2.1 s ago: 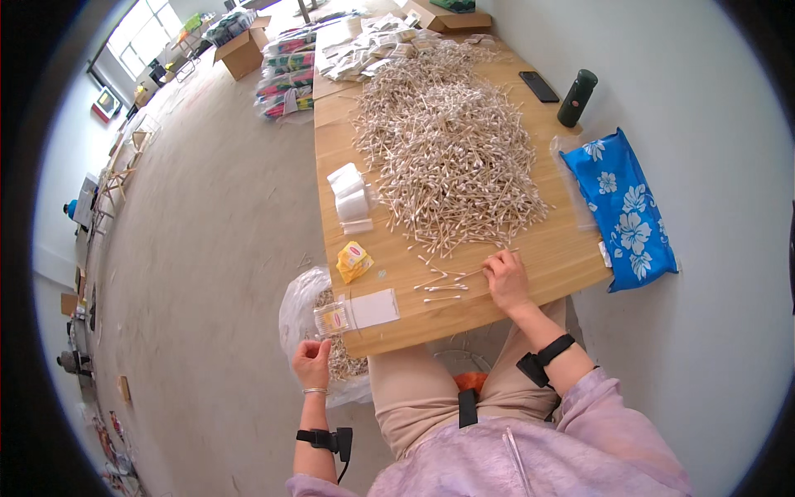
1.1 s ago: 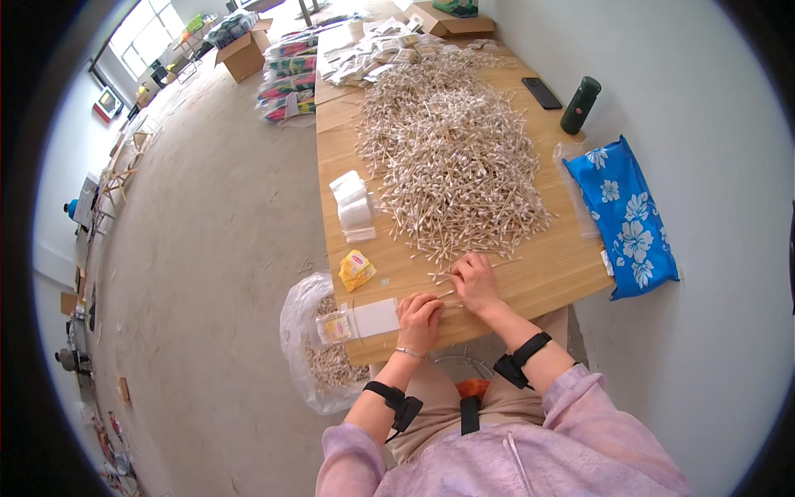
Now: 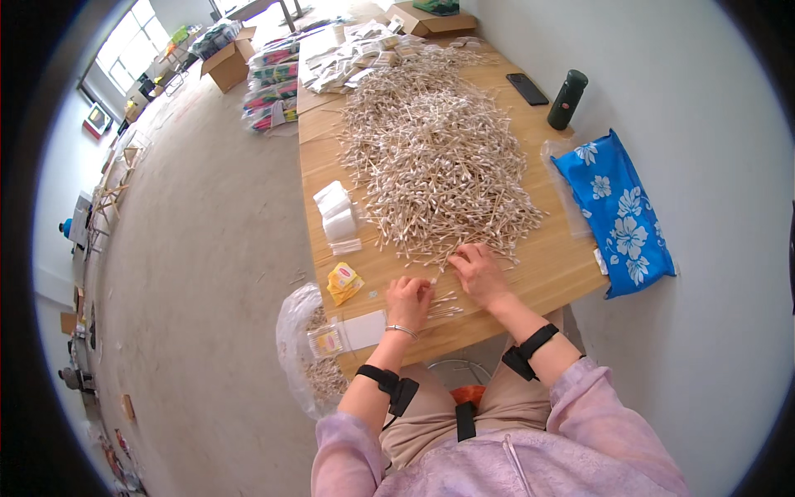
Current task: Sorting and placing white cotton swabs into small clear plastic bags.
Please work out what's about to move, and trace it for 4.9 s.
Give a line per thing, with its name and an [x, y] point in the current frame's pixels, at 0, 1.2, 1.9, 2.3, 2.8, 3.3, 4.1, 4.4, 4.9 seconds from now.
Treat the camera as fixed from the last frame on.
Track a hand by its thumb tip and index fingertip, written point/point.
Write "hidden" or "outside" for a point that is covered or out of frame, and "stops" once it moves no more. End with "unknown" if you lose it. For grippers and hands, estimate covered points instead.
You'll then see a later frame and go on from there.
small bunch of cotton swabs: [443, 307] [443, 307] [437, 324] [433, 320] [421, 320] [418, 324] [419, 308] [422, 307] [415, 307]
left hand: [428, 290]/[427, 286] [420, 305]/[414, 289] [438, 331]/[430, 310] [439, 324]/[423, 299] [410, 313]/[401, 292] [403, 311]/[397, 292] [393, 306]/[387, 288] [385, 299]/[379, 281] [386, 300]/[381, 283]
right hand: [462, 266]/[454, 258] [450, 279]/[440, 269] [440, 296]/[447, 283] [442, 286]/[438, 285] [431, 336]/[434, 296] [430, 353]/[429, 310] [425, 325]/[429, 282] [439, 299]/[450, 265] [432, 298]/[434, 268]

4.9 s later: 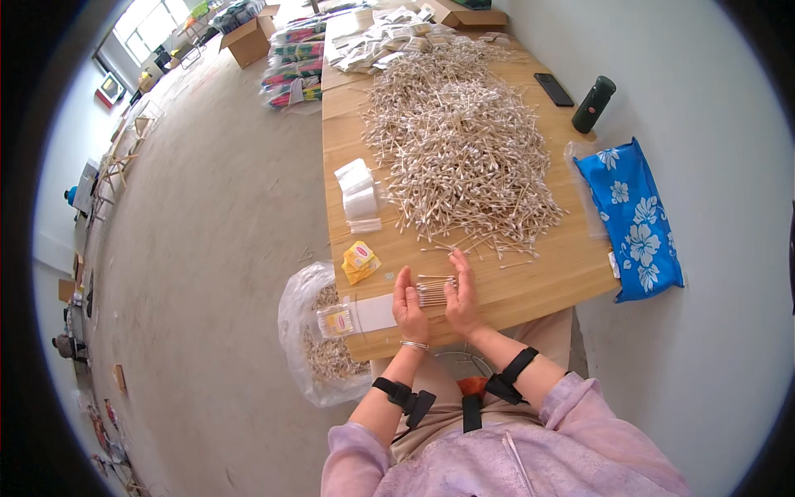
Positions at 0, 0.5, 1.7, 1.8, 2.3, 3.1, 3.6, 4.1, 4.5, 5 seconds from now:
single cotton swab: hidden hidden [416, 277] [416, 277] [393, 281] hidden hidden hidden hidden hidden
left hand: [400, 284]/[395, 267] [394, 283]/[394, 267] [406, 288]/[405, 277] [407, 288]/[407, 278] [398, 282]/[397, 283] [338, 333]/[322, 323] [431, 312]/[427, 289] [434, 303]/[430, 288] [429, 299]/[426, 284] [428, 301]/[424, 285]
right hand: [447, 285]/[452, 255] [437, 292]/[430, 270] [432, 291]/[433, 286] [432, 290]/[433, 286] [434, 292]/[431, 280] [466, 253]/[463, 248] [454, 273]/[455, 269] [457, 264]/[459, 260] [448, 264]/[451, 260] [454, 248]/[461, 250]

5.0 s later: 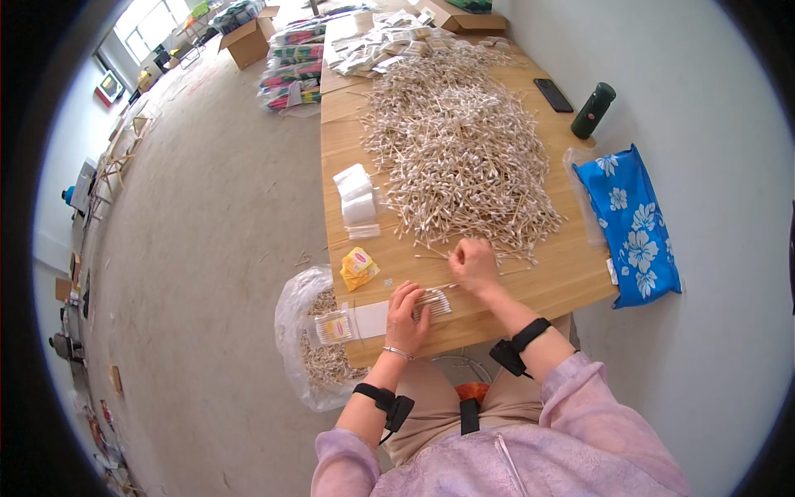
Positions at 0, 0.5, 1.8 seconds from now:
left hand: [426, 307]/[422, 291] [419, 305]/[415, 288] [417, 285]/[417, 273]
right hand: [451, 254]/[459, 256] [476, 362]/[477, 350] [451, 280]/[450, 272]

